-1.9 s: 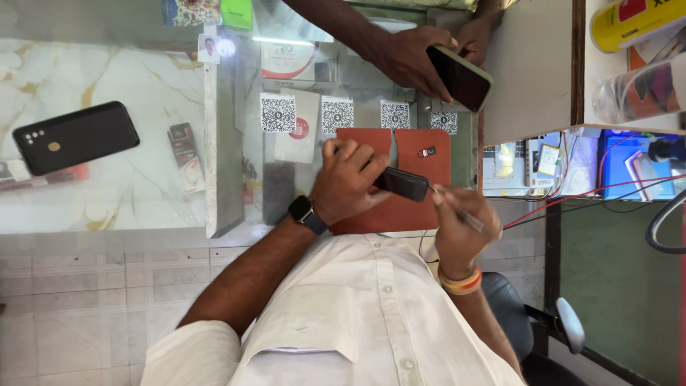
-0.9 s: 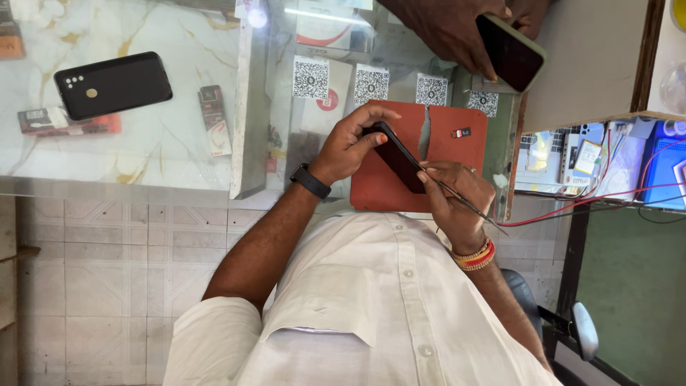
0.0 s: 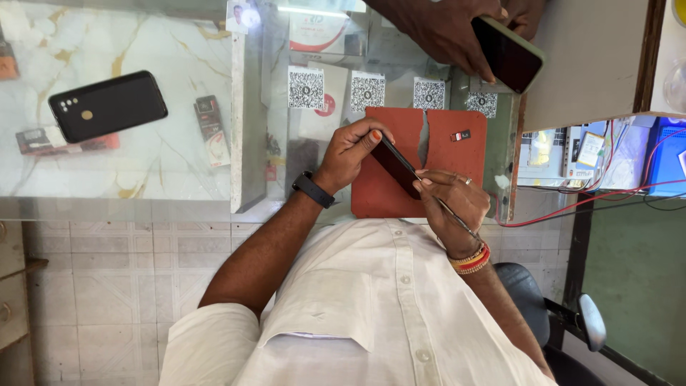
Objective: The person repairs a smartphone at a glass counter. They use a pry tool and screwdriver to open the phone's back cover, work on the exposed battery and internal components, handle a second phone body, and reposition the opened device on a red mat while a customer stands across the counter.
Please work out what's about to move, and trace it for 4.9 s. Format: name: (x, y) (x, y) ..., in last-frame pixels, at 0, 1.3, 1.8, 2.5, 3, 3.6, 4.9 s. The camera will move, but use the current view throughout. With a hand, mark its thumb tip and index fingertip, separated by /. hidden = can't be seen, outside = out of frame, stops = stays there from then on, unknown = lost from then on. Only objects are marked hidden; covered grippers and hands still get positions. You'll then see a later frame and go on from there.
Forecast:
smartphone body: (398, 166) (395, 170) (393, 170) (389, 169) (386, 166) (389, 168) (416, 162)
metal pry tool: (451, 212) (444, 205) (439, 204) (427, 193) (422, 199) (477, 164) hidden
left hand: (379, 133)/(390, 140) (385, 135)/(395, 142) (383, 133)/(394, 140) (384, 134)/(395, 138) (382, 133)/(396, 135) (367, 125)/(378, 130) (399, 168)/(411, 155)
right hand: (417, 181)/(427, 189) (404, 174)/(415, 179) (401, 171)/(411, 176) (394, 162)/(403, 165) (387, 161)/(396, 164) (448, 150)/(450, 149) (434, 156)/(450, 128)

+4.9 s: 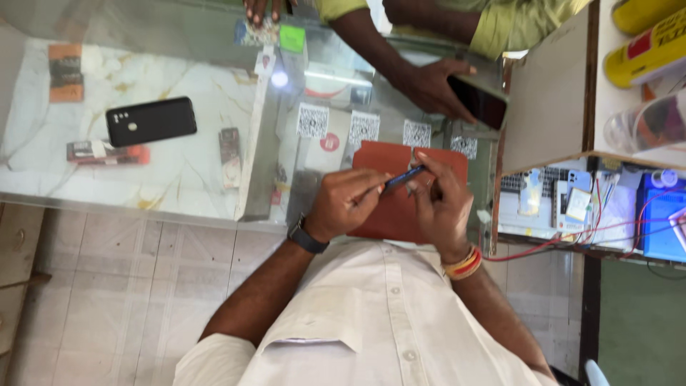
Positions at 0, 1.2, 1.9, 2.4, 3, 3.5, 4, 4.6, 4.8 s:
smartphone body: (392, 182) (384, 182) (379, 168) (389, 173) (404, 168) (414, 173) (446, 146) (373, 169) (367, 169)
blue phone back cover with black inside: (394, 181) (386, 183) (389, 179) (392, 176) (405, 166) (414, 172) (446, 145) (373, 167) (367, 166)
metal pry tool: hidden (395, 215) (390, 220) (386, 223) (435, 215) (473, 208) (514, 182) (459, 189) (449, 190)
left hand: (378, 186)/(388, 175) (385, 191)/(390, 173) (387, 194)/(384, 178) (388, 194)/(384, 164) (366, 205)/(358, 192) (379, 218)/(374, 204) (382, 220)/(389, 211) (381, 194)/(374, 146) (375, 190)/(365, 145)
right hand: (409, 180)/(422, 154) (368, 206)/(404, 169) (374, 201)/(391, 174) (374, 204)/(408, 169) (407, 182)/(445, 156) (428, 186)/(460, 162) (475, 157)/(495, 137) (412, 192)/(422, 160) (404, 191)/(410, 159)

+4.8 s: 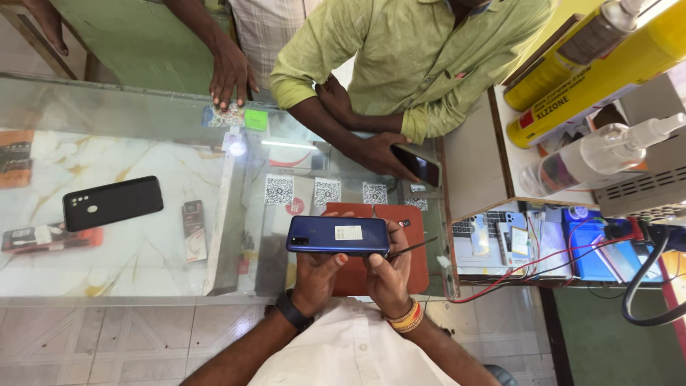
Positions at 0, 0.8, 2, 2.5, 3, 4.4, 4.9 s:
smartphone body: (338, 236) (319, 246) (333, 255) (333, 250) (339, 249) (347, 235) (348, 234)
blue phone back cover with black inside: (338, 234) (319, 244) (334, 254) (334, 249) (340, 248) hidden hidden
metal pry tool: (413, 248) (395, 263) (449, 261) hidden hidden (424, 257) (398, 251)
left hand: (347, 256)/(334, 214) (328, 262)/(319, 226) (343, 276)/(335, 239) (340, 267)/(334, 234) (347, 263)/(340, 234) (370, 249)/(339, 216) (371, 246)/(348, 220)
right hand: (373, 253)/(374, 223) (367, 274)/(371, 253) (450, 268)/(426, 259) (365, 290)/(366, 262) (369, 285)/(370, 259) (397, 243)/(401, 241) (368, 230)/(381, 233)

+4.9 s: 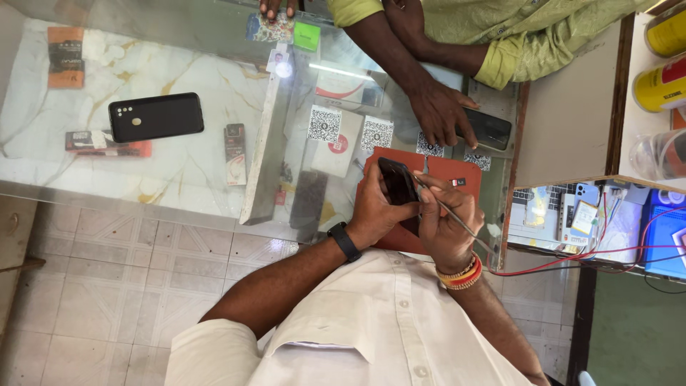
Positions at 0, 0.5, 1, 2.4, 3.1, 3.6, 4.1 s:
smartphone body: (399, 188) (403, 195) (403, 191) (414, 201) (389, 192) (388, 199) (383, 187)
metal pry tool: (456, 218) (449, 223) (480, 235) (437, 259) (436, 207) (426, 205) (396, 204)
left hand: (422, 204)/(401, 172) (429, 219)/(406, 179) (428, 211)/(402, 178) (429, 222)/(417, 177) (392, 204)/(394, 159) (387, 216)/(397, 161) (299, 189)/(289, 153)
right hand: (425, 189)/(439, 195) (422, 194)/(434, 200) (449, 207)/(459, 209) (415, 211)/(428, 208) (410, 230)/(432, 198) (401, 239)/(405, 220) (380, 220)/(413, 195)

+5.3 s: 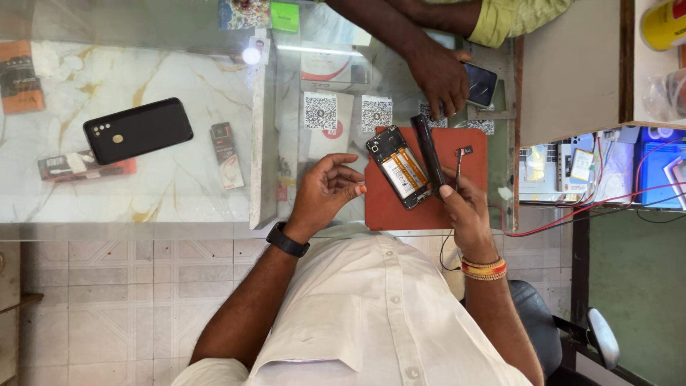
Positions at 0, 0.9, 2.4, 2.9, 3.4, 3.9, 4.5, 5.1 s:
blue phone back cover with black inside: (429, 155) (308, 189) stops
metal pry tool: (458, 175) (479, 191) hidden hidden (285, 165) stops
left hand: (363, 189)/(355, 159) (306, 192)/(305, 189) (257, 200)/(256, 210) (267, 186)/(257, 200) (251, 196)/(237, 188) (250, 308)/(253, 304) (239, 308)/(228, 303) (268, 270)/(238, 286)
right hand: (443, 188)/(437, 168) (459, 210)/(455, 194) (363, 212)/(385, 180) (311, 266)/(314, 216) (353, 292)/(348, 273) (357, 291)/(360, 276) (364, 176)/(365, 167) (386, 238)/(380, 220)

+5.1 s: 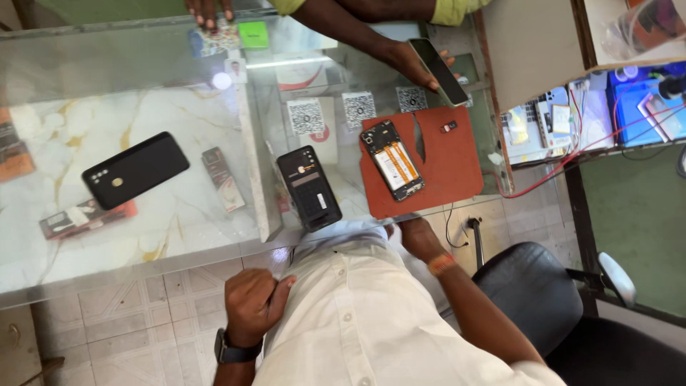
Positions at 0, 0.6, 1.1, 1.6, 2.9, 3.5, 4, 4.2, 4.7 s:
blue phone back cover with black inside: (309, 189) (309, 189) (309, 189) (322, 182) (329, 177) (329, 177) (339, 178) stops
small dark screwdriver: hidden (503, 147) (496, 138) (487, 143) (485, 150) (522, 112) (495, 143) (509, 147) (430, 183)
left hand: (294, 275)/(269, 296) (404, 198)/(382, 175) (347, 204)/(325, 192) (354, 200)/(341, 182) (365, 167)/(354, 140) (297, 193)/(270, 179) (334, 189)/(305, 162) (329, 190)/(302, 164) (293, 187)/(274, 174)
right hand: (395, 224)/(386, 208) (498, 142)/(495, 133) (478, 138)/(468, 130) (472, 141)/(468, 132) (472, 150)/(481, 148) (502, 109)/(485, 99) (487, 137)/(480, 131) (496, 140)/(488, 134) (416, 181)/(431, 155)

